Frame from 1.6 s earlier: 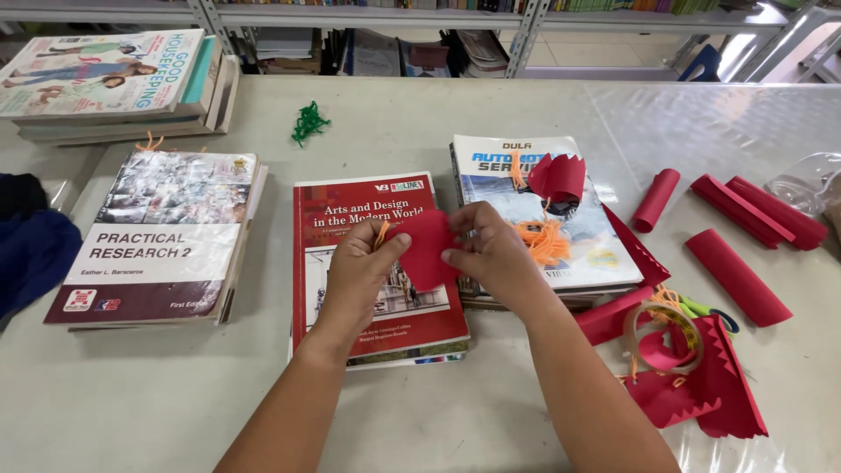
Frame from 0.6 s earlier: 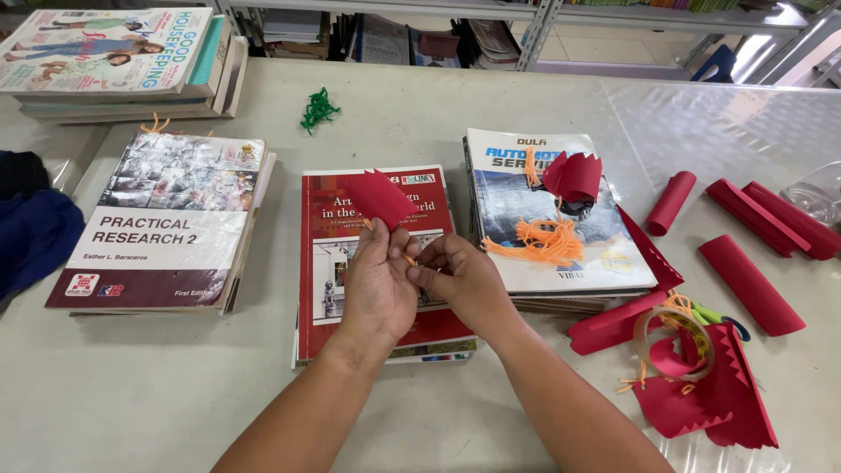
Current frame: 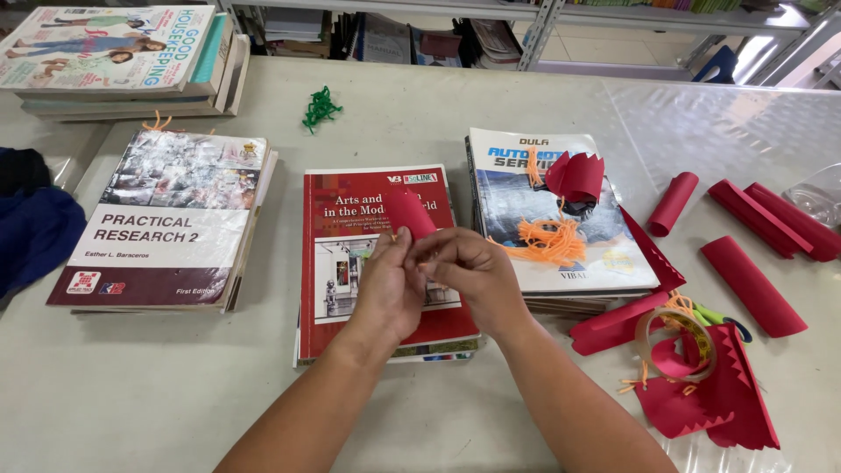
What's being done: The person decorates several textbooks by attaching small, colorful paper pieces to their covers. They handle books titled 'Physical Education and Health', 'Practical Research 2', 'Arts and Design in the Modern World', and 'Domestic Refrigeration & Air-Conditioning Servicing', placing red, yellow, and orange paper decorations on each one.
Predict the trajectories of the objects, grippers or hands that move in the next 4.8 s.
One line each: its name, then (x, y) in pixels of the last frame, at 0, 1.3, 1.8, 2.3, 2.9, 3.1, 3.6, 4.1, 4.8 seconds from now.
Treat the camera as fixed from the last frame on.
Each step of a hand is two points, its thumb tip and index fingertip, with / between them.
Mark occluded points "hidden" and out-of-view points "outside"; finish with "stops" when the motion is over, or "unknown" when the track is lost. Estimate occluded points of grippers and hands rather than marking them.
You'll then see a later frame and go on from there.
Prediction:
red paper bookmark with zigzag edge: (410, 215) (454, 223) (452, 226) (452, 228) (445, 246) (446, 251) (441, 256) (437, 273) (429, 271)
orange yarn tie of the bookmark: hidden (442, 235) (449, 233) (453, 241) hidden hidden hidden hidden (460, 226)
left hand: (401, 226)/(400, 232) (443, 244)/(444, 222) (447, 249)/(446, 220) (449, 252)/(447, 221) (455, 257)/(452, 226) (443, 251)/(448, 223) (430, 240)/(427, 235) (436, 241)/(436, 236) (457, 268)/(457, 224)
right hand: (431, 267)/(434, 272) (457, 238)/(459, 232) (463, 228)/(472, 231) (465, 234)/(467, 240) (463, 229)/(468, 234) (459, 231)/(467, 235) (455, 232)/(445, 219) (441, 255)/(435, 250) (456, 234)/(457, 237)

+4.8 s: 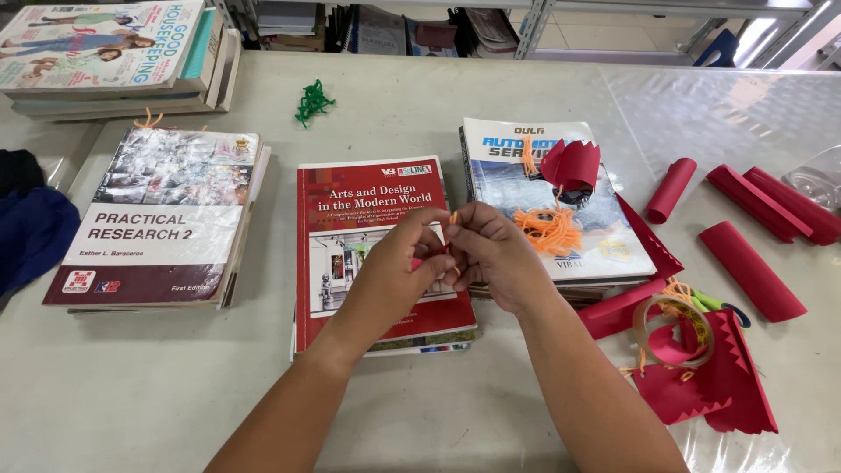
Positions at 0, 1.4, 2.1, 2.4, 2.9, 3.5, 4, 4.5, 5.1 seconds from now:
red paper bookmark with zigzag edge: (423, 264) (425, 284) (429, 292) (433, 289) (434, 282) (433, 288) (436, 285) (408, 279) (419, 282)
orange yarn tie of the bookmark: (453, 218) (431, 229) (444, 241) (444, 229) (440, 234) stops
left hand: (451, 260)/(450, 216) (428, 230)/(429, 235) (437, 242)/(433, 241) (435, 241)/(427, 238) (432, 237)/(423, 240) (422, 230)/(423, 234) (439, 245)/(440, 225) (419, 231)/(416, 227) (418, 229)/(414, 227)
right hand: (450, 226)/(451, 229) (453, 229)/(455, 226) (445, 244)/(450, 238) (444, 239)/(449, 226) (435, 246)/(433, 237) (445, 241)/(432, 237) (451, 234)/(443, 233) (451, 228)/(448, 234) (458, 225)/(453, 222)

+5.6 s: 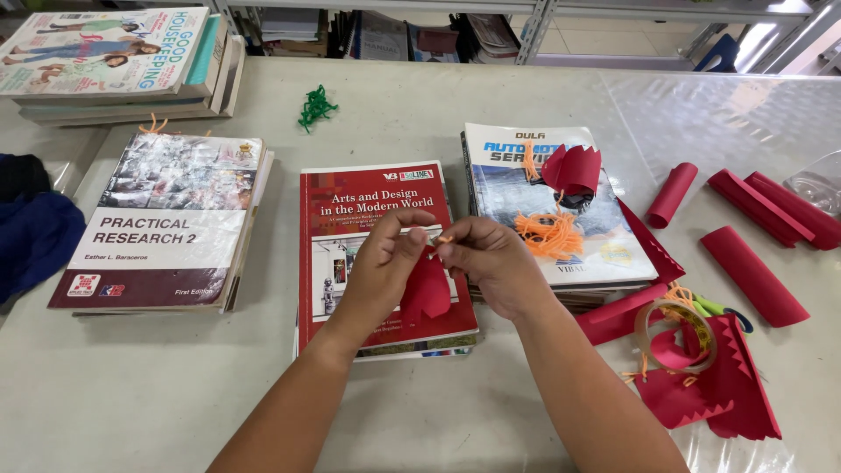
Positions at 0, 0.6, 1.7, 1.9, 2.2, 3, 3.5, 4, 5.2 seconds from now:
red paper bookmark with zigzag edge: (426, 288) (438, 300) (415, 293) (413, 291) (404, 270) (454, 245) (473, 233) (483, 220) (344, 199)
orange yarn tie of the bookmark: (439, 242) (453, 247) hidden hidden (415, 217) (452, 192) (471, 181) hidden hidden
red Arts and Design textbook: (382, 258) (382, 258) (382, 258) (382, 258) (382, 258) (382, 258) (384, 251) (378, 243) (318, 262)
left hand: (426, 237)/(432, 222) (448, 261)/(447, 252) (431, 253)/(428, 250) (432, 256)/(429, 251) (412, 230)/(409, 228) (433, 285)/(417, 236) (416, 340)/(407, 318) (408, 320)/(401, 319) (208, 291)/(217, 237)
right hand: (445, 251)/(442, 244) (465, 228)/(461, 229) (438, 248)/(437, 217) (445, 249)/(443, 253) (451, 242)/(456, 227) (462, 251)/(449, 204) (481, 250)/(470, 188) (490, 236)/(482, 175) (339, 213)/(338, 175)

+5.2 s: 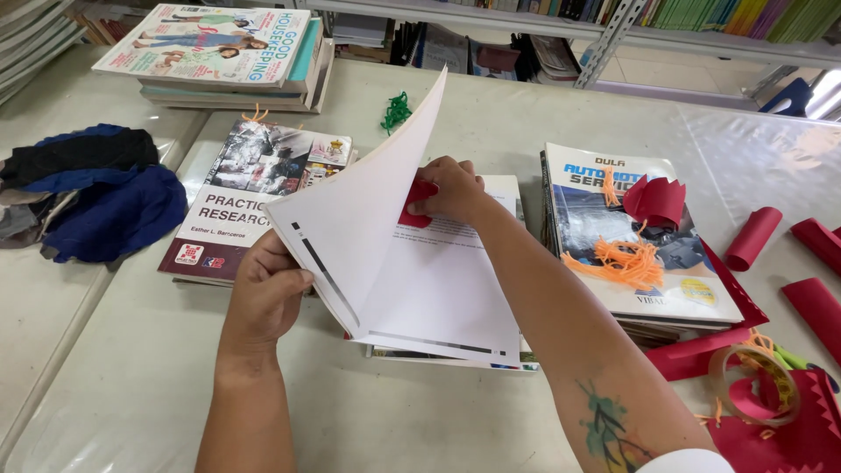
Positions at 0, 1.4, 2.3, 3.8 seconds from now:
red Arts and Design textbook: (401, 263) (439, 273) (441, 271) (442, 267)
left hand: (301, 278)/(313, 227) (402, 304)/(390, 258) (420, 309)/(414, 257) (405, 303)/(376, 285)
right hand: (413, 217)/(414, 180) (494, 124)/(491, 116) (399, 153)/(401, 151) (460, 342)/(470, 282)

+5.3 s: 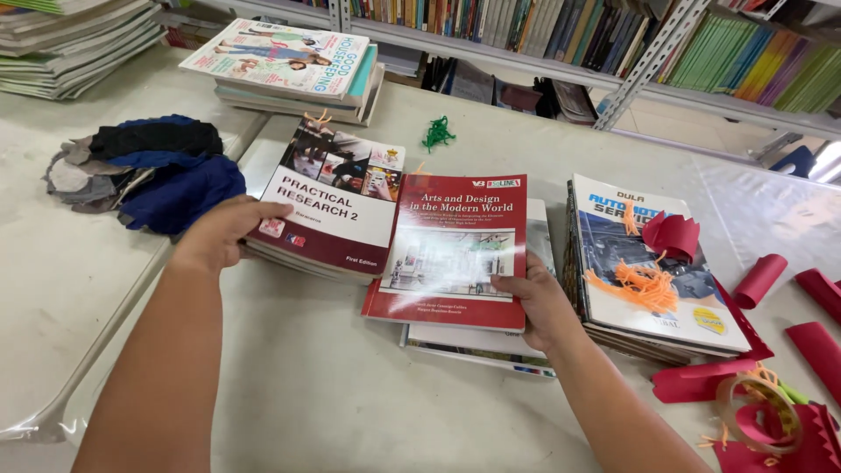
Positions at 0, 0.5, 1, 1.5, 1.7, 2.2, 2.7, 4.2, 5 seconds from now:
red Arts and Design textbook: (453, 250) (363, 224) (394, 221) (347, 274) (350, 274) (415, 214) (452, 222) stops
Practical Research 2 textbook stack: (328, 200) (264, 97) (322, 216) (342, 202) (345, 200) (348, 203) (338, 211) stops
left hand: (288, 206)/(288, 208) (201, 125)/(201, 120) (262, 230)/(264, 226) (298, 213)/(287, 214) (302, 225)/(297, 216) (309, 222)/(267, 187) (469, 257)/(459, 200) (604, 267)/(607, 260) (601, 274)/(604, 263)
right hand: (495, 280)/(497, 249) (397, 241)/(399, 216) (390, 246)/(381, 206) (383, 234)/(380, 210) (387, 242)/(384, 207) (392, 260)/(401, 210) (605, 246)/(602, 227) (618, 283)/(618, 279) (631, 272)/(630, 270)

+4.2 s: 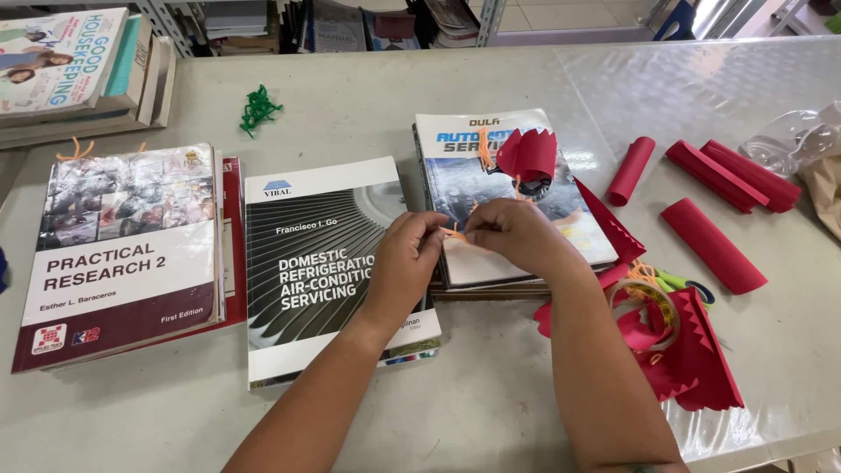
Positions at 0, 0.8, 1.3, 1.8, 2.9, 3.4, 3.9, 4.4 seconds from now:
loose orange yarn strand: (451, 234) (455, 230) (450, 241) (439, 229) (424, 241) (430, 258) (430, 240) (422, 218)
left hand: (442, 232)/(445, 222) (442, 240)/(444, 226) (446, 245)/(446, 219) (409, 215)/(404, 215) (405, 206)/(408, 198) (422, 225)/(419, 224) (432, 223)/(440, 209) (416, 217)/(422, 208)
right hand: (467, 241)/(469, 234) (479, 224)/(478, 222) (468, 240)/(465, 232) (471, 242)/(474, 237) (434, 226)/(428, 221) (432, 225)/(428, 223) (439, 220)/(433, 221) (430, 229)/(430, 240)

